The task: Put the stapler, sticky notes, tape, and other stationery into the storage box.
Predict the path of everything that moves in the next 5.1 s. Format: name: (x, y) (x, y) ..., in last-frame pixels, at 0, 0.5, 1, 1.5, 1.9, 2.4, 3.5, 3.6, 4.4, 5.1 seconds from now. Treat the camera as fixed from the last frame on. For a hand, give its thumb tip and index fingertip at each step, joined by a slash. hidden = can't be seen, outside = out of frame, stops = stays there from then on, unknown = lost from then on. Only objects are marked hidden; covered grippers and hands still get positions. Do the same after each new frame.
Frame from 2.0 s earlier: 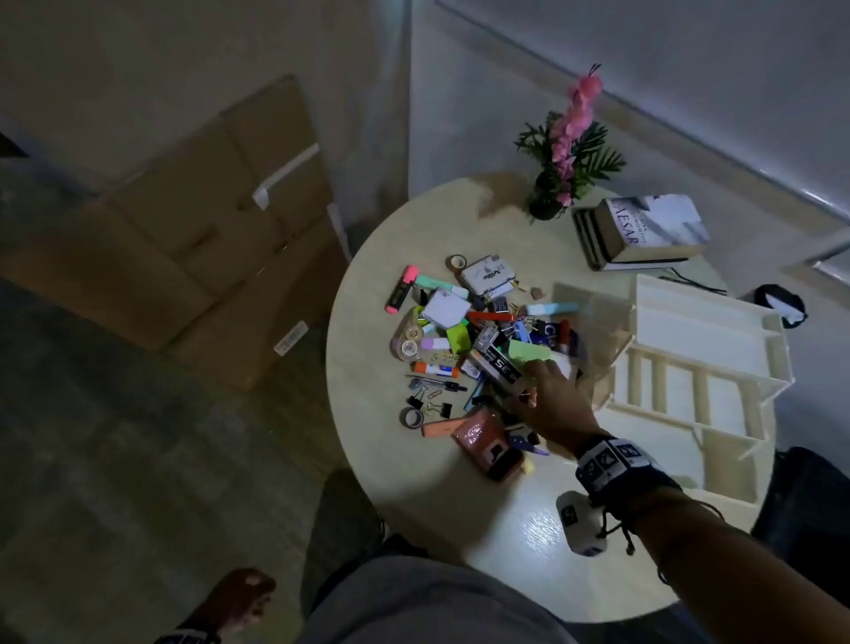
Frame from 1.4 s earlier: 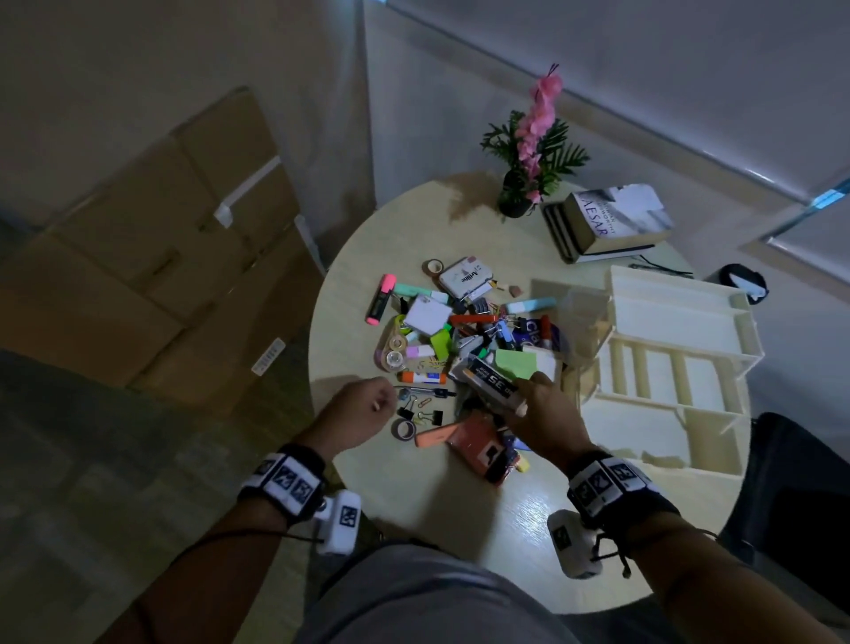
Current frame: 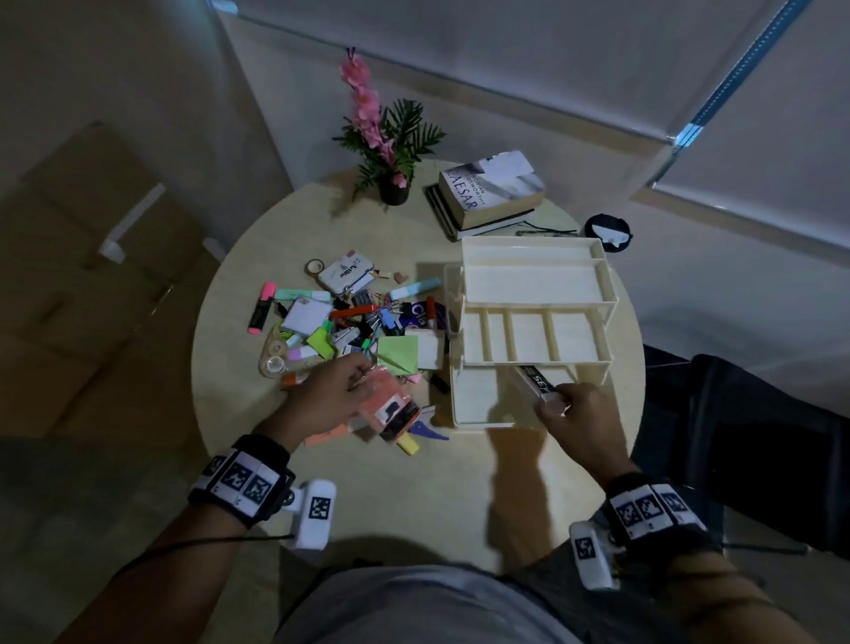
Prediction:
black and white staple box: (539, 385) (523, 387) stops
pink and black packet: (388, 405) (449, 417) (502, 411) (478, 385) stops
green sticky note pad: (397, 353) (397, 353) (397, 353) (397, 353) (397, 353) (397, 353) (400, 369) (400, 370) (452, 424) (487, 403)
pale pink sticky note pad: (425, 349) (425, 349) (425, 349) (425, 349) (425, 349) (425, 349) (425, 349) (425, 349) (426, 352) (475, 373)
left hand: (380, 383)/(371, 386) (437, 393)/(435, 388) (471, 400)/(468, 383) (430, 431)/(429, 416) (394, 430)/(395, 416) (337, 425)/(341, 421) (328, 369)/(332, 366) (341, 363)/(347, 358) (419, 350)/(414, 330) (460, 368)/(454, 353)
right hand: (543, 402)/(554, 414) (522, 413)/(542, 405) (516, 417)/(516, 426) (500, 405)/(501, 411) (483, 395)/(498, 410) (427, 368)/(424, 379) (394, 362)/(395, 350) (403, 374)/(404, 366) (462, 417)/(462, 407) (493, 404)/(490, 389)

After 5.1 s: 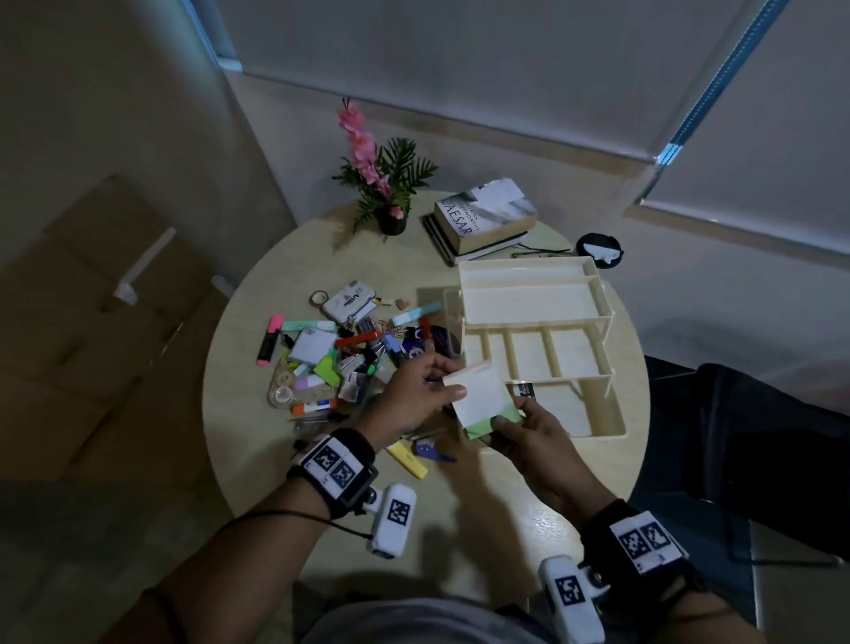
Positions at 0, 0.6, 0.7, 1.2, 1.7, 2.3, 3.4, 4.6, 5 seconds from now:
green sticky note pad: (491, 422) (507, 449) (505, 445) hidden hidden hidden hidden hidden hidden
pale pink sticky note pad: (478, 393) (508, 422) (508, 419) (482, 403) (479, 398) (479, 398) (479, 398) (479, 398) hidden
lavender sticky note pad: (313, 345) (313, 345) (313, 345) (313, 345) (313, 345) (316, 343) (235, 387) (421, 402) (484, 419)
white stamp pad tin: (349, 301) (349, 301) (349, 301) (349, 301) (349, 301) (349, 301) (343, 301) (526, 423) (564, 407)
left hand: (463, 388)/(456, 374) (493, 427)/(491, 412) (474, 420)/(471, 412) (467, 427)/(455, 417) (403, 408)/(403, 404) (318, 346)/(295, 340) (219, 384)/(226, 389) (407, 399)/(406, 400) (484, 428)/(478, 416)
right hand: (497, 422)/(493, 408) (517, 421)/(515, 434) (516, 419)/(515, 431) (492, 415)/(487, 414) (485, 419)/(476, 423) (422, 398)/(433, 387) (316, 318)/(353, 291) (532, 422)/(538, 411) (572, 427)/(579, 417)

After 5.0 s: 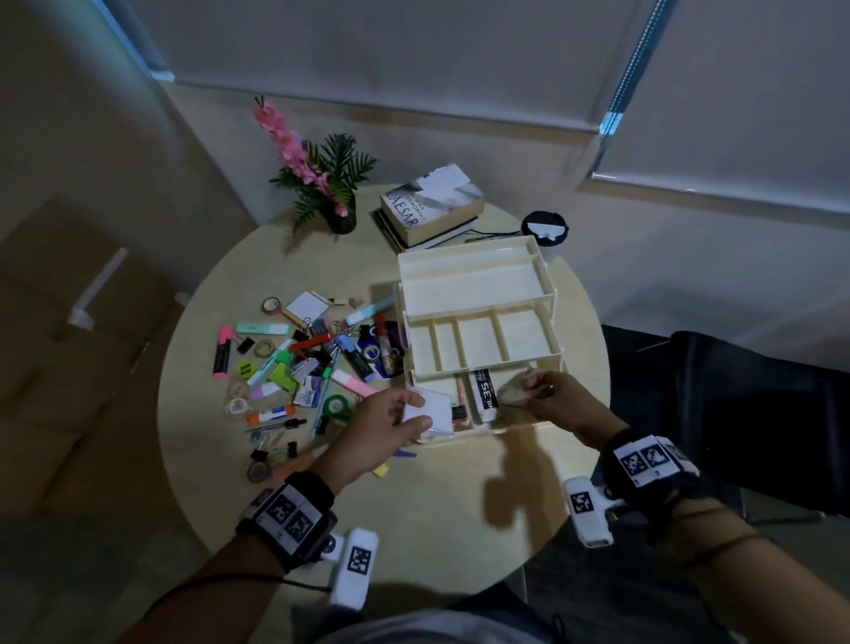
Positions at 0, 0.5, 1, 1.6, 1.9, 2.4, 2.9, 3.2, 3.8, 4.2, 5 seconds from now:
lavender sticky note pad: (429, 410) (437, 412) (442, 405) (442, 397) (443, 391) (434, 389) stops
left hand: (427, 420)/(423, 408) (445, 419)/(433, 407) (442, 419)/(438, 401) (433, 412)/(431, 399) (434, 417)/(434, 401) (362, 433)/(367, 424) (308, 435)/(316, 428) (279, 435)/(287, 429) (255, 431)/(260, 425) (240, 410)/(243, 404) (243, 392)/(227, 382)
right hand: (524, 410)/(530, 398) (527, 399)/(524, 382) (526, 395)/(519, 362) (458, 407)/(465, 396) (462, 402)/(465, 403) (445, 400)/(448, 405) (427, 422)/(437, 425) (360, 387)/(367, 392) (317, 399)/(333, 388) (328, 412)/(339, 384) (336, 403)/(340, 385)

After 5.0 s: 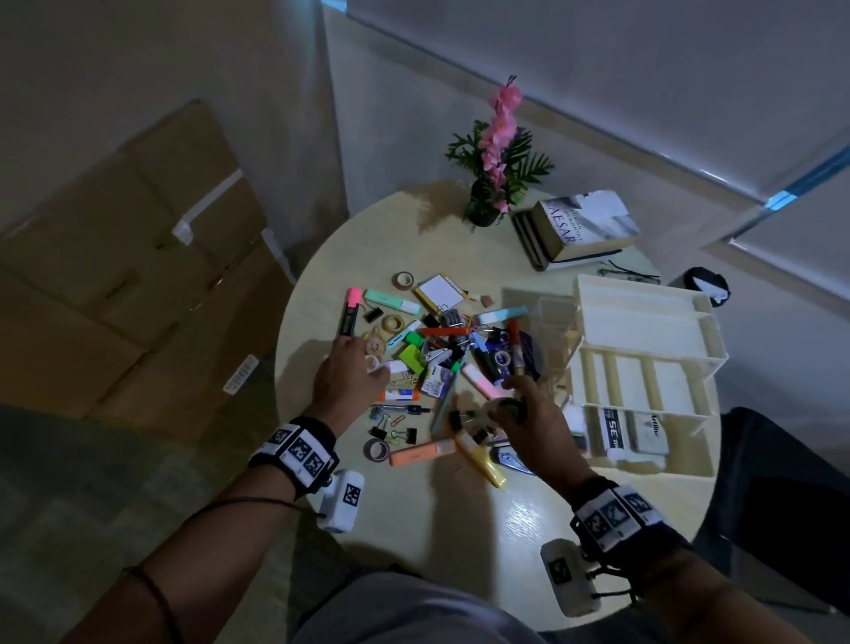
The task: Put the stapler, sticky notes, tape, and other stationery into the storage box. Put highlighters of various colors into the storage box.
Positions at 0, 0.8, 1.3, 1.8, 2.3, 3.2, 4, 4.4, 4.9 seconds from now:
green correction tape: (510, 408) (700, 454) (714, 453) (680, 458) (665, 427) stops
clear correction tape: (373, 356) (620, 445) (651, 442) (650, 436) (640, 421) (647, 424) (648, 437) stops
blue stapler: hidden hidden (539, 464) (539, 464) (539, 464) (539, 464) (539, 464) (505, 456) (496, 454)
left hand: (388, 368)/(369, 353) (634, 469)/(616, 450) (681, 462)/(661, 442) (661, 452)/(654, 433) (642, 441)/(645, 436) (657, 443)/(655, 433) (537, 474)/(542, 470) (416, 475)/(422, 468) (390, 411)/(394, 407)
right hand: (496, 410)/(502, 392) (712, 459)/(722, 446) (729, 459)/(744, 443) (699, 456)/(683, 456) (680, 448)/(670, 435) (683, 449)/(665, 434) (580, 469)/(565, 469) (500, 449)/(496, 431) (511, 450)/(491, 431)

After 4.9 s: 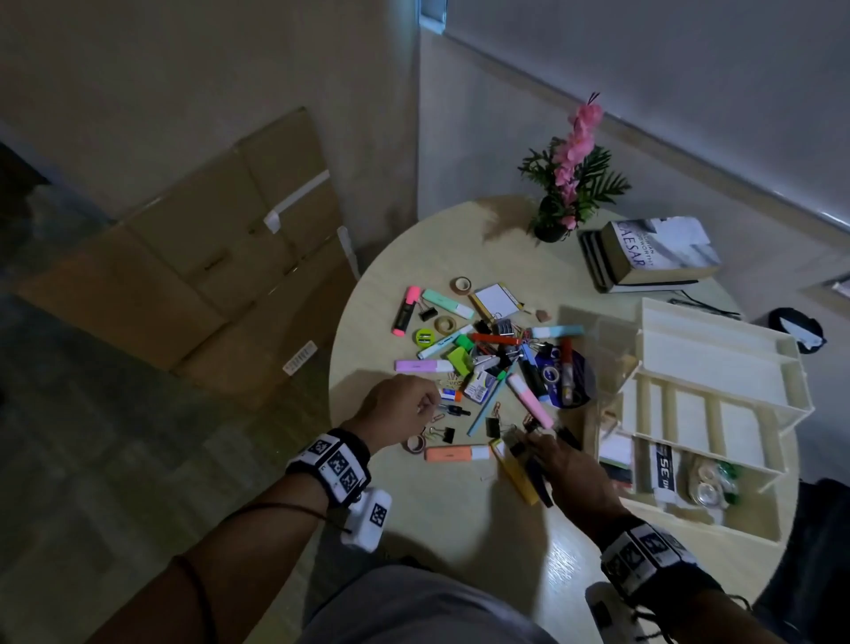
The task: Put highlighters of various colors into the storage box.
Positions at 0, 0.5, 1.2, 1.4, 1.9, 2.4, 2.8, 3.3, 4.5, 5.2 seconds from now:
blue stapler: (531, 467) (546, 465) (585, 474) (598, 482) (658, 481) (712, 512) (709, 485) (697, 478) (698, 472) (699, 466)
red stapler: (493, 340) (506, 340) (516, 340) (516, 320) (497, 324) (499, 347) (602, 431) (660, 510) (686, 517) (741, 507)
left hand: (432, 405)/(436, 402) (491, 336)/(499, 326) (503, 340)/(509, 340) (509, 332)/(514, 321) (503, 332)/(506, 327) (514, 361)/(509, 338) (620, 439)/(628, 430) (681, 517)/(693, 504) (691, 522)/(721, 507) (712, 507)/(702, 494)
right hand: (548, 467)/(529, 444) (566, 470)/(554, 467) (576, 496)/(561, 466) (585, 506)/(564, 481) (688, 490)/(641, 485) (739, 510)/(707, 512) (737, 478)/(708, 486) (719, 469)/(712, 486) (725, 470)/(728, 494) (779, 513)/(766, 528)

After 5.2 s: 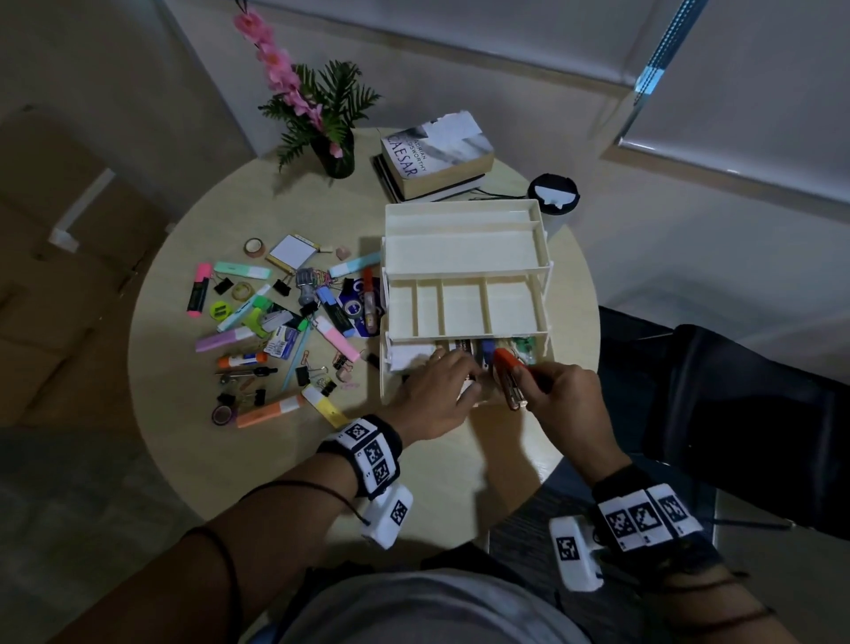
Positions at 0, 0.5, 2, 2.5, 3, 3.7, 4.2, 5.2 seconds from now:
red stapler: (509, 374) (478, 365) (475, 355) (475, 355) (475, 355) (475, 355) (475, 355) hidden
orange highlighter: (268, 412) (268, 412) (268, 412) (271, 408) (285, 387) (382, 257) (445, 242) (412, 229)
yellow highlighter: (324, 406) (324, 406) (324, 406) (321, 402) (317, 372) (493, 241) (491, 238) (469, 227)
left hand: (479, 384)/(479, 374) (474, 409)/(467, 385) (240, 404)/(250, 396) (262, 417)/(257, 406) (278, 394)/(278, 381) (378, 263)/(379, 253) (438, 243)/(440, 240) (288, 328)/(294, 321)
right hand: (519, 369)/(520, 387) (484, 349)/(504, 385) (326, 413)/(328, 401) (327, 423)/(330, 415) (328, 405)/(335, 397) (516, 257)/(512, 242) (510, 245)/(512, 242) (342, 263)/(345, 259)

